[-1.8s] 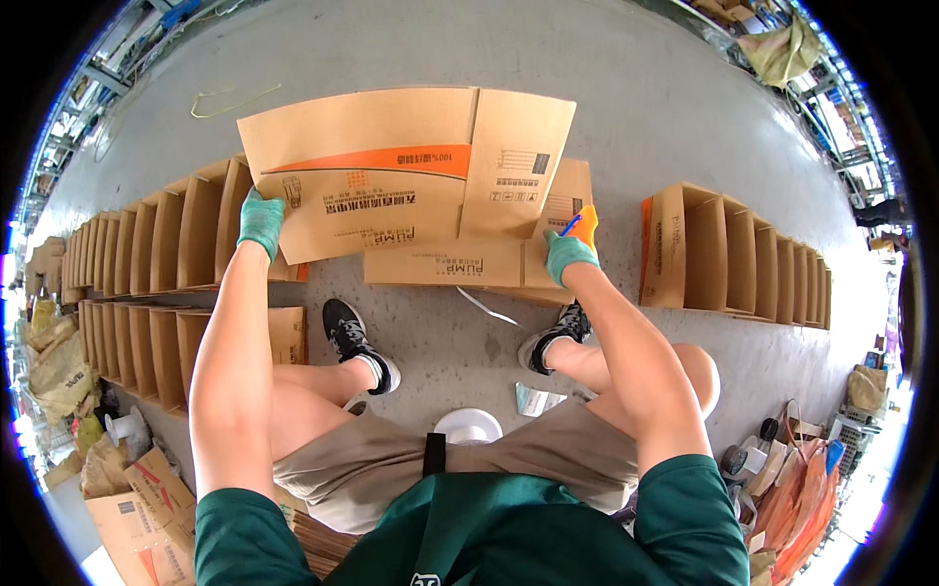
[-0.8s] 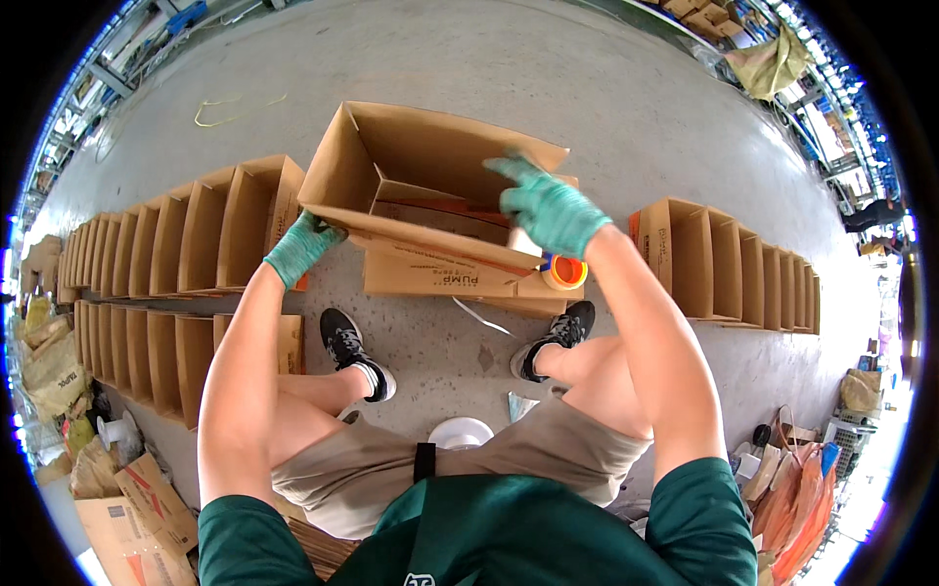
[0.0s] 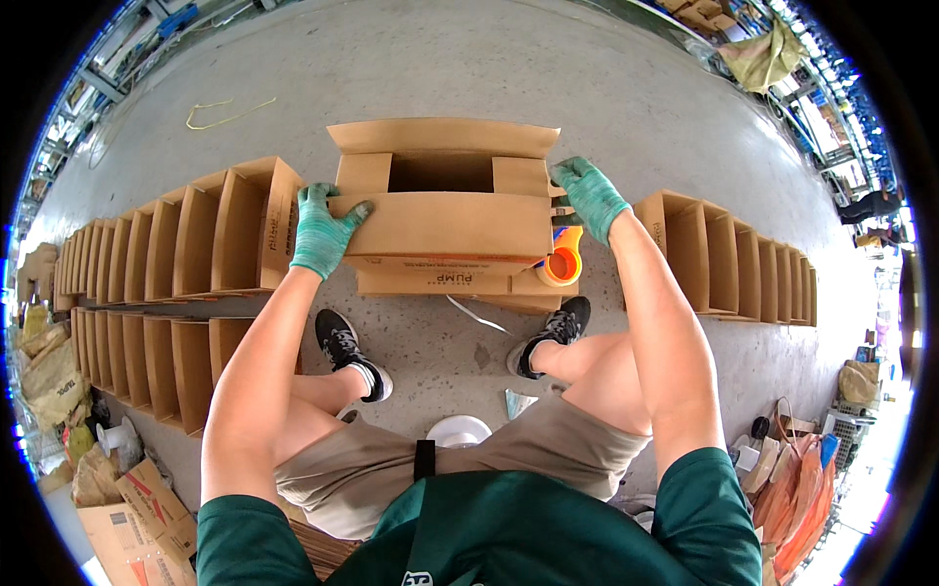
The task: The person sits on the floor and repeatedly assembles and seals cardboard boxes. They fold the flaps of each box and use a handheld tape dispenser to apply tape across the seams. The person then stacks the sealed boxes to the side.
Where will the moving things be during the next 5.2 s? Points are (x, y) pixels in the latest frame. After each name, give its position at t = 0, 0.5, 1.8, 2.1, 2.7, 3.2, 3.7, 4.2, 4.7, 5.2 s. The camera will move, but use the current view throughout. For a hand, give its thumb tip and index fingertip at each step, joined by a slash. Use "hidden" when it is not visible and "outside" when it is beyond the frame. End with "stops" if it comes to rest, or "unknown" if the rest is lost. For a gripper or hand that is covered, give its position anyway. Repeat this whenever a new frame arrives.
brown cardboard box with orange stripe: (443, 198) (441, 211) (431, 216) (408, 215) (410, 214) (359, 215) (359, 215) (359, 215) (390, 222) (405, 215)
blue and orange tape dispenser: (560, 261) (560, 261) (560, 261) (565, 252) (549, 139) (488, 189) (491, 187) (459, 191) (460, 194) (543, 193)
left hand: (366, 209)/(337, 184) (373, 206)/(337, 167) (359, 201)/(345, 170) (352, 203)/(340, 172) (363, 201)/(350, 171) (360, 188)/(349, 158) (434, 190)/(458, 207) (295, 214)/(305, 214) (332, 222)/(331, 219) (358, 205)/(363, 185)
right hand: (546, 173)/(550, 164) (529, 196)/(530, 174) (549, 176)/(559, 155) (542, 254)/(536, 239) (583, 127)/(575, 107) (508, 177)/(504, 167) (513, 180)/(520, 183) (473, 191)/(488, 184) (468, 196)/(485, 184) (550, 189)/(566, 183)

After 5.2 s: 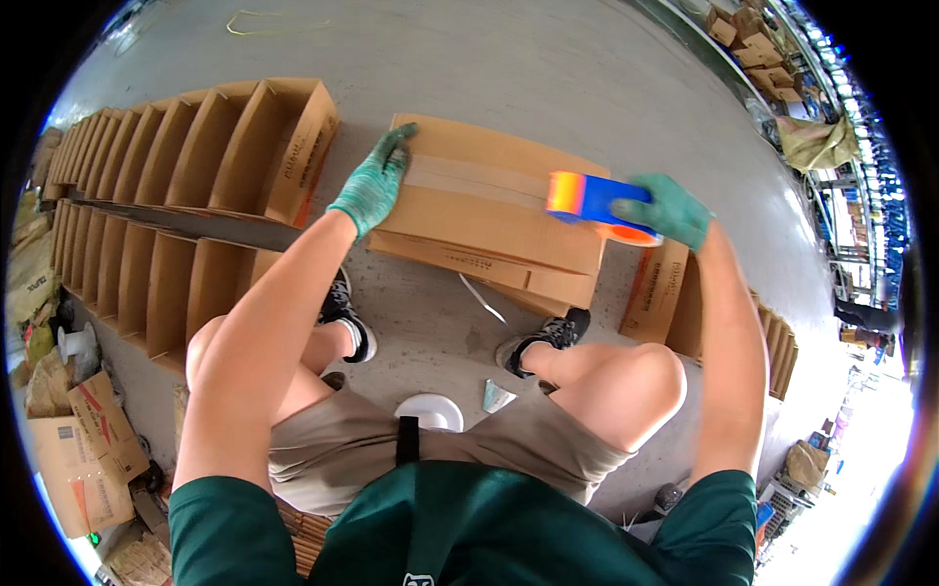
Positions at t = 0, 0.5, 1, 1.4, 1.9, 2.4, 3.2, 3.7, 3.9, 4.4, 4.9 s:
brown cardboard box with orange stripe: (491, 195) (518, 194) (501, 189) (489, 193) (484, 193) (506, 87) (697, 241) (647, 261) (663, 271) (682, 284) (700, 295)
blue and orange tape dispenser: (603, 207) (645, 234) (594, 215) (592, 220) (588, 226) stops
row of open cardboard boxes: (712, 315) (712, 315) (712, 315) (712, 315) (712, 315) (712, 315) (712, 315) (712, 315) (712, 315) (765, 336) (764, 340)
left hand: (401, 155)/(412, 135) (420, 162)/(412, 130) (418, 165)/(406, 130) (410, 160)/(405, 129) (394, 148)/(388, 130) (290, 74)/(357, 80) (497, 81)/(497, 43) (448, 99)/(450, 74) (463, 115)/(468, 90) (456, 154)/(455, 126) (372, 189)/(370, 166)
right hand: (613, 206)/(624, 203) (644, 238)/(659, 234) (589, 236)/(593, 230) (610, 185)/(614, 174) (555, 162)/(575, 136) (717, 160)/(666, 124) (695, 328)/(688, 320) (649, 302)/(674, 297) (631, 287)/(644, 262) (663, 320)/(666, 295) (663, 277)/(665, 258)

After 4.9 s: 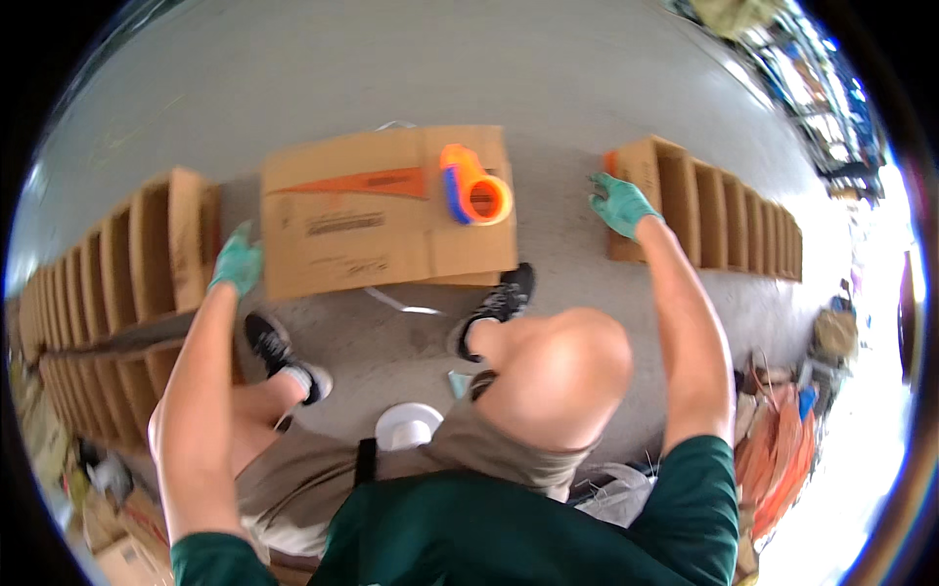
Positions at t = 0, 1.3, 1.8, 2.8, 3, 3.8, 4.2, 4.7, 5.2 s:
brown cardboard box with orange stripe: (386, 209) (282, 179) (271, 204) (312, 184) (313, 179) (319, 201) (328, 196) stops
blue and orange tape dispenser: (474, 188) (465, 232) (466, 243) (466, 243) (466, 243) (466, 243) (466, 243) (511, 203) (333, 149)
left hand: (250, 248)/(242, 226) (176, 246)/(173, 232) (179, 256)/(173, 240) (234, 256)/(228, 211) (232, 225)/(219, 204) (222, 206)/(209, 178) (222, 210)/(211, 179) (226, 208)/(216, 178) (226, 206)/(218, 177)
right hand: (589, 197)/(586, 173) (443, 223)/(445, 203) (417, 151)/(401, 94) (413, 139)/(402, 127) (444, 84)/(462, 75) (415, 164)/(407, 125) (444, 154)/(437, 128) (461, 215)/(466, 195) (376, 105)/(375, 84)

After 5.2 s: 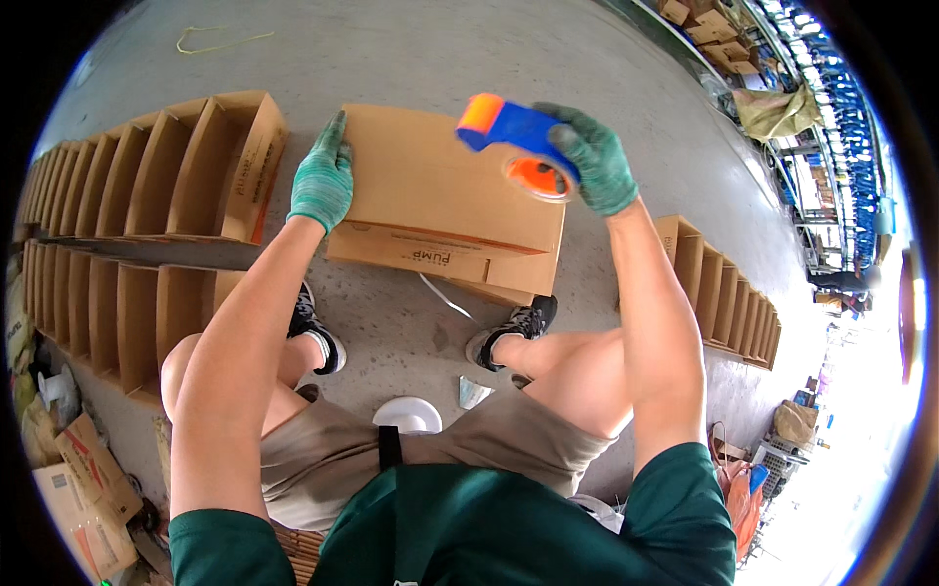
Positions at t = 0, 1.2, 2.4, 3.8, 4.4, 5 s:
brown cardboard box with orange stripe: (448, 179) (445, 198) (438, 188) (437, 175) (439, 176) (506, 93)
blue and orange tape dispenser: (519, 146) (494, 161) (487, 161) hidden hidden (567, 238)
left hand: (344, 146)/(344, 117) (403, 137)/(409, 152) (350, 143)/(362, 123) (367, 154)/(354, 119) (353, 140)/(340, 136) (263, 68)/(313, 66)
right hand: (554, 132)/(543, 112) (520, 163)/(516, 161) (508, 155)/(503, 137) (545, 201)/(550, 191) (505, 148)/(524, 121) (695, 136)/(641, 116)

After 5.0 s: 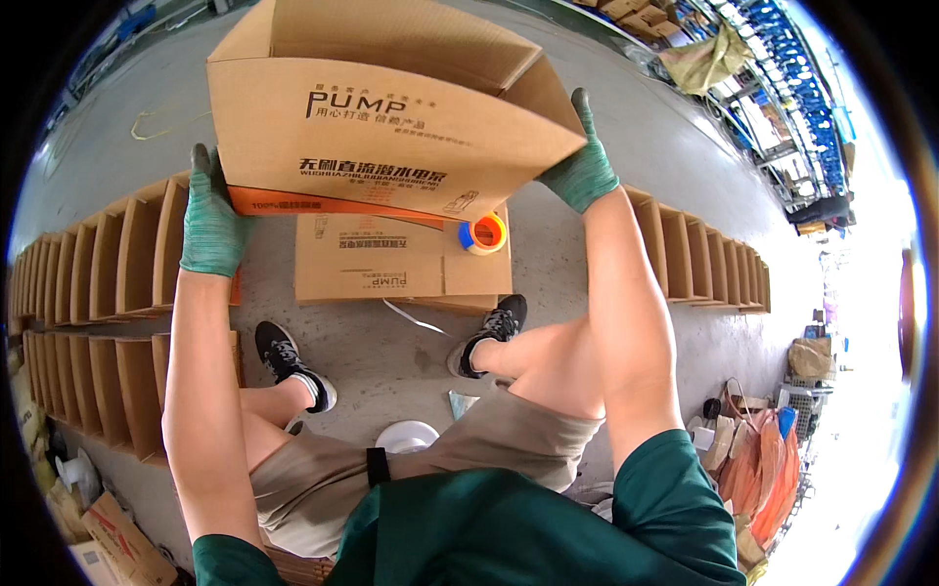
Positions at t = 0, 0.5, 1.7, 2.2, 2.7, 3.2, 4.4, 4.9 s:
brown cardboard box with orange stripe: (389, 117) (570, 174) (578, 227) stops
brown cardboard box with orange stripe: (399, 256) (399, 256) (393, 239) (353, 212) (324, 201) (325, 219) (372, 211) (372, 223)
blue and orange tape dispenser: (483, 233) (483, 233) (473, 214) (488, 216) (482, 260) stops
left hand: (197, 150)/(238, 138) (358, 126)/(352, 103) (298, 260)/(297, 252) (248, 236)/(246, 230) (217, 245)/(209, 227) (218, 258)/(211, 244) (287, 242)/(286, 221) (302, 214)/(261, 172)
right hand: (581, 95)/(530, 96) (616, 263)/(621, 252) (469, 251)/(460, 233) (465, 239)/(467, 228) (453, 171)/(450, 140) (454, 196)/(434, 152) (439, 193)/(441, 185) (450, 192)/(450, 177)

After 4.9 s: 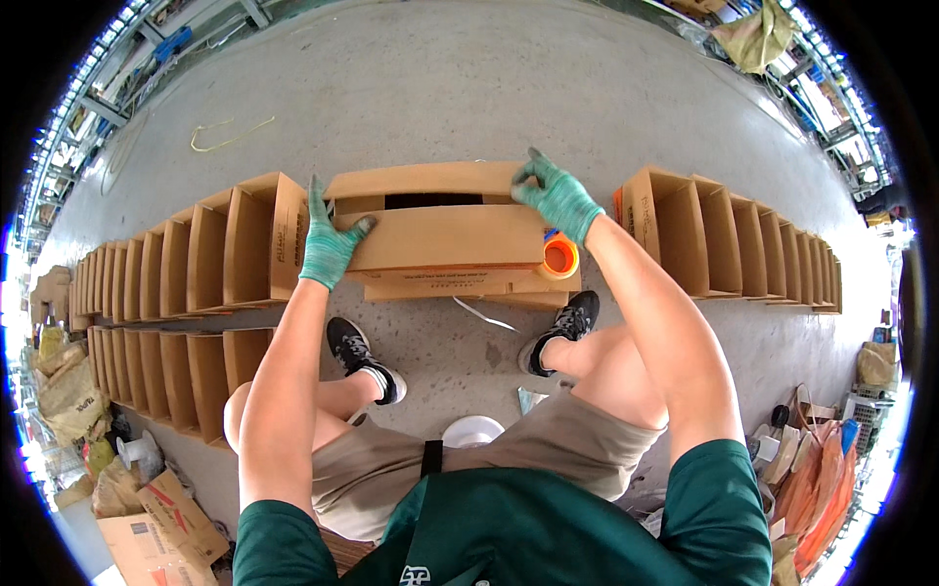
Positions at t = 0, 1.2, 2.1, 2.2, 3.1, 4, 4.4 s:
brown cardboard box with orange stripe: (437, 223) (429, 222) (412, 228) (404, 223) (404, 223) (425, 225) (431, 226)
blue and orange tape dispenser: (558, 255) (575, 235) (474, 195) (482, 195) (482, 195) (448, 202) (480, 200)
left hand: (368, 215)/(325, 176) (352, 211)/(336, 189) (350, 206)/(330, 182) (356, 197)/(338, 175) (421, 193)/(442, 201) (334, 225)/(330, 217) (354, 214)/(360, 192)
right hand: (516, 189)/(516, 173) (559, 212)/(547, 209) (484, 181)/(483, 174) (493, 184)/(495, 182) (491, 188)/(496, 185) (452, 204)/(473, 196) (483, 196)/(504, 191)

